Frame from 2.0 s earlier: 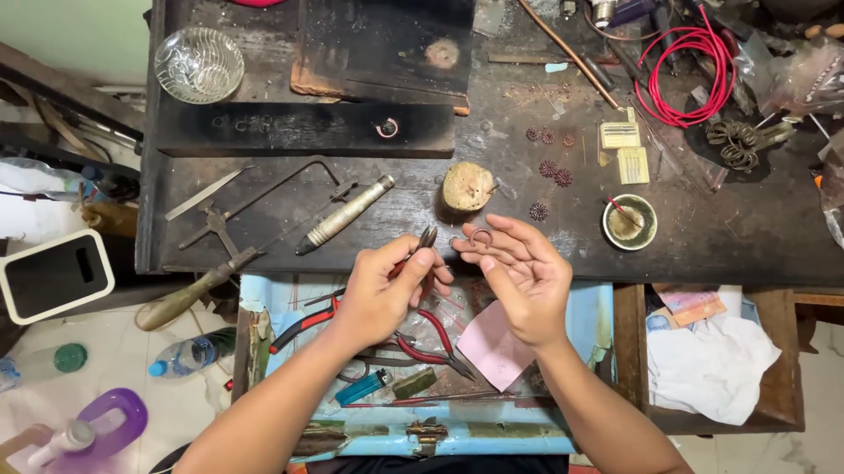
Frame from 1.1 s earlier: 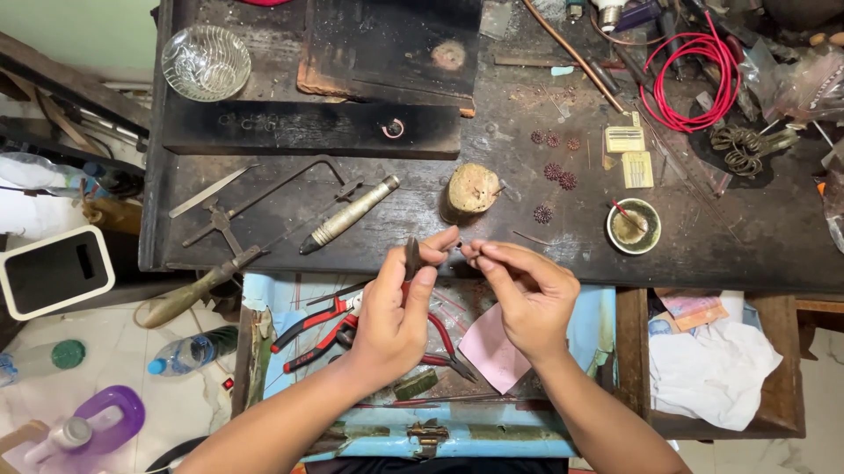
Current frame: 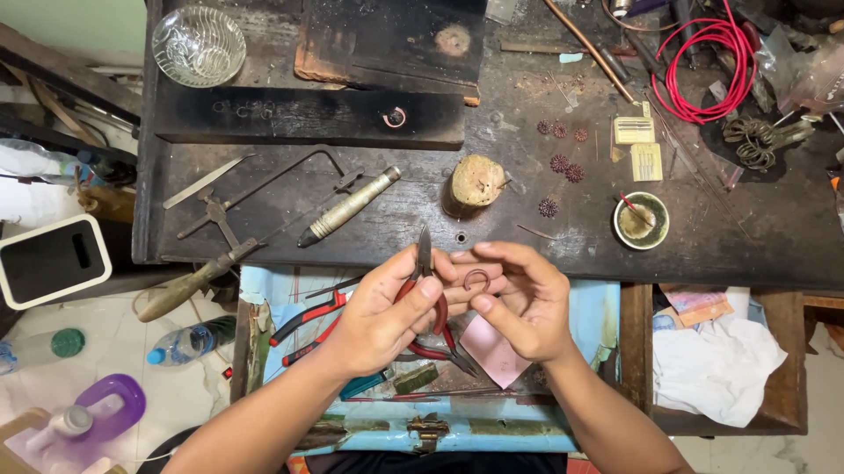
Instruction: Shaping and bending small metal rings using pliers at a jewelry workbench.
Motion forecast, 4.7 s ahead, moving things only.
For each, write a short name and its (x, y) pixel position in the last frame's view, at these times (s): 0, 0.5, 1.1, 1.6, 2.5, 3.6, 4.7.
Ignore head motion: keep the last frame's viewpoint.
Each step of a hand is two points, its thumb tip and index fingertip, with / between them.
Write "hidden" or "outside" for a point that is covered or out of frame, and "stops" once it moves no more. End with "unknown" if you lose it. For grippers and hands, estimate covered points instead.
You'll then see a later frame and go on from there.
small red-handled pliers: (423, 274) (405, 266) (413, 274) (418, 268) (408, 267) (385, 247) (366, 262)
open copper ring: (476, 279) (481, 259) (468, 275) (465, 284) (461, 282) hidden hidden
dark copper flower-shaped ornament: (549, 207) (549, 207) (549, 207) (549, 207) (549, 207) (544, 202) (448, 273)
left hand: (429, 283)/(451, 275) (431, 274)/(450, 268) (429, 271)/(447, 262) (436, 273)/(460, 264) (426, 269)/(447, 264) (429, 249)/(425, 226) (437, 263)/(420, 246)
right hand: (472, 298)/(477, 249) (474, 270)/(483, 246) (457, 297)/(469, 247) (456, 305)/(467, 257) (458, 306)/(471, 252) (544, 208)/(548, 188) (450, 286)/(458, 266)

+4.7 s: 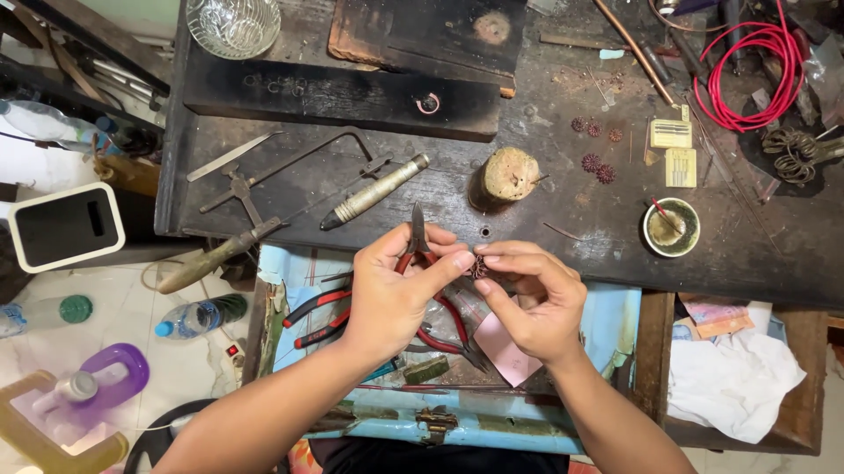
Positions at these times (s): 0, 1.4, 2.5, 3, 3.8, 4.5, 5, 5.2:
small red-handled pliers: (417, 250) (421, 244) (414, 207) (387, 232) stops
open copper ring: hidden (477, 255) (437, 227) (432, 230) (407, 102) (400, 104) stops
dark copper flower-shaped ornament: (477, 267) (492, 255) (579, 203) (571, 205) stops
short copper wire strip: (562, 230) (562, 230) (562, 230) (562, 230) (562, 230) (565, 236) (560, 254) (548, 260)
cylindrical metal rotary handpiece: (376, 191) (376, 191) (376, 191) (374, 190) (414, 205) stops
left hand: (467, 257)/(450, 238) (465, 255)/(455, 224) (405, 220)/(417, 191) (425, 241)/(428, 244) (413, 118)/(392, 115) (397, 111)/(389, 113) (501, 275)/(507, 256) (502, 286)/(502, 254)
right hand: (478, 280)/(488, 261) (489, 268)/(500, 250) (581, 210)/(585, 191) (572, 216)/(574, 196) (575, 220)/(595, 193) (572, 245)/(587, 228) (566, 240)/(575, 245) (554, 248)/(564, 268)

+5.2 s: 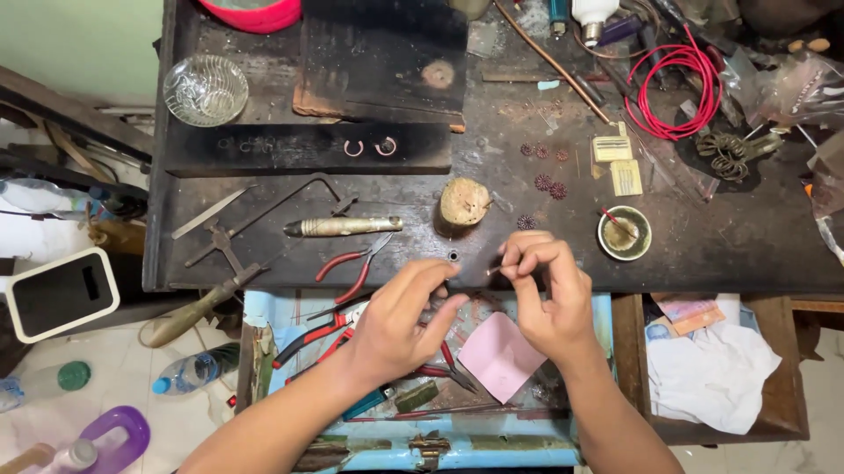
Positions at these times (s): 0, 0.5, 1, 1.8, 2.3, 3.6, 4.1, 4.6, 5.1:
short copper wire strip: (496, 270) (453, 282) (465, 271) (492, 250) (482, 246) (468, 251) (467, 255) (466, 260) (464, 272)
cylindrical metal rotary handpiece: (344, 226) (344, 226) (333, 232) (443, 291) (451, 304) (457, 296) (456, 291) (457, 290) (400, 268)
left hand: (463, 299)/(459, 269) (433, 282)/(435, 282) (396, 243)/(397, 224) (440, 296)/(438, 276) (441, 281)/(458, 256) (476, 325)/(448, 264) (475, 325)/(448, 263) (474, 323)/(448, 265) (423, 283)/(436, 260)
right hand: (508, 258)/(518, 275) (469, 286)/(491, 275) (490, 273)/(514, 264) (506, 253)/(532, 245) (497, 251)/(523, 243) (483, 257)/(504, 247) (484, 261)/(507, 252) (484, 265)/(510, 256) (483, 275)/(494, 274)

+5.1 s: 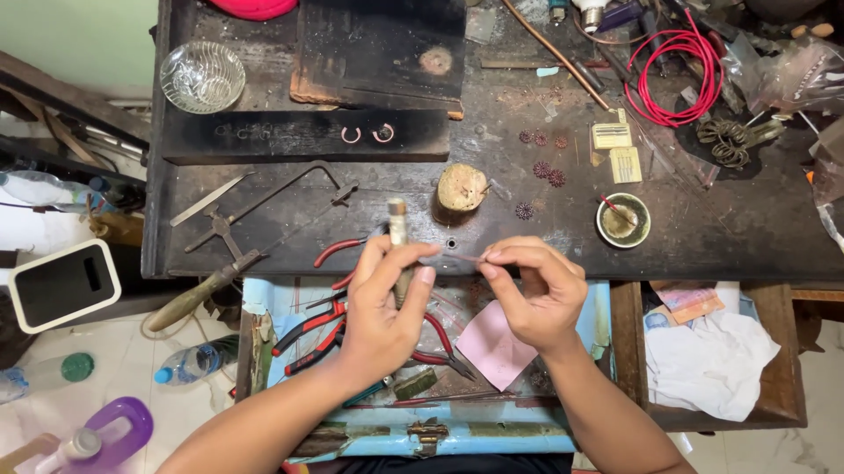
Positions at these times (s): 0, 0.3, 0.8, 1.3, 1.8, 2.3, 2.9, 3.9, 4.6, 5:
short copper wire strip: (463, 258) (452, 270) (450, 268) (450, 270) (451, 270) (451, 271) (452, 271) (450, 270) (461, 258) (465, 259)
cylindrical metal rotary handpiece: (398, 250) (396, 251) (395, 249) (398, 251) (398, 251) (400, 251) (399, 250) (399, 251) (423, 256) (445, 271)
left hand: (422, 269)/(435, 247) (429, 271)/(434, 261) (428, 268)/(431, 262) (430, 271)/(434, 265) (430, 271)/(434, 266) (430, 271)/(434, 266) (430, 271)/(434, 266) (430, 270)/(433, 265) (436, 288)/(412, 220) (469, 308)/(438, 240)
right hand: (482, 262)/(493, 262) (470, 274)/(481, 269) (473, 278)/(487, 261) (470, 273)/(479, 264) (470, 275)/(479, 262) (469, 275)/(478, 263) (472, 274)/(476, 263) (472, 273)/(477, 264) (482, 258)/(479, 256) (480, 257)/(479, 255)

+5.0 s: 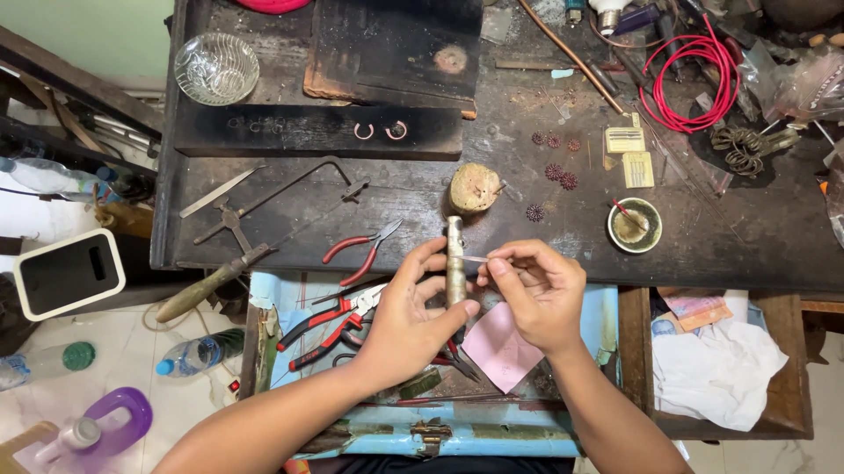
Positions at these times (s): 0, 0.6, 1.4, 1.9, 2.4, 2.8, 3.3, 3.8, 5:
short copper wire strip: (476, 259) (477, 265) (459, 296) stops
left hand: (479, 309)/(449, 240) (474, 302)/(457, 279) (470, 310)/(462, 289) (451, 299)/(449, 292) (449, 294)/(448, 300) (449, 296)/(448, 302) (430, 286)/(450, 296) (452, 303)/(454, 289) (451, 302)/(452, 290)
right hand: (492, 258)/(491, 256) (494, 264)/(492, 257) (480, 296)/(478, 293) (478, 298)/(478, 293) (463, 315)/(472, 289) (464, 309)/(474, 294) (475, 301)/(477, 299) stops

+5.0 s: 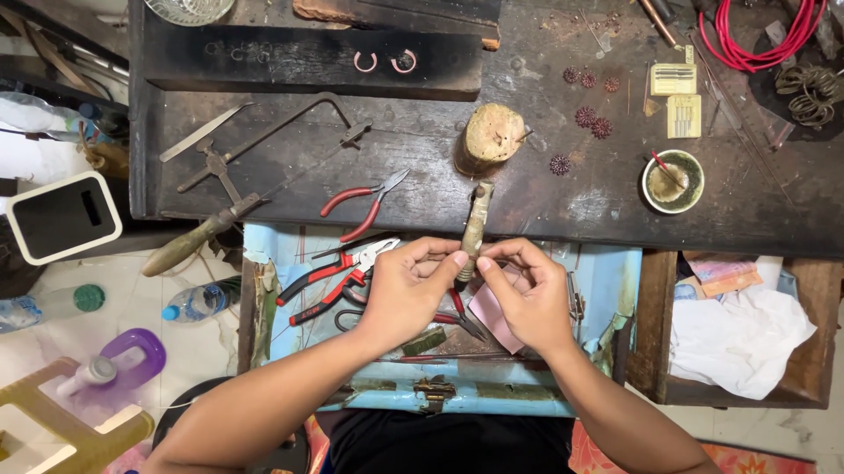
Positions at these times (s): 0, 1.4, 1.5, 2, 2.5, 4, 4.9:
cylindrical metal rotary handpiece: (473, 234) (484, 273) (484, 272) (483, 288) (480, 301) (475, 316) (484, 255)
left hand: (460, 260)/(461, 247) (473, 278)/(477, 264) (471, 280)/(475, 264) (468, 300)/(474, 284) (464, 307)/(473, 291) (462, 319)/(468, 306) (469, 276)/(476, 259)
right hand: (484, 262)/(486, 256) (481, 278)/(487, 268) (481, 278)/(485, 271) (475, 303)/(483, 290) (478, 298)/(478, 291) (473, 310)/(472, 302) (491, 274)/(500, 255)

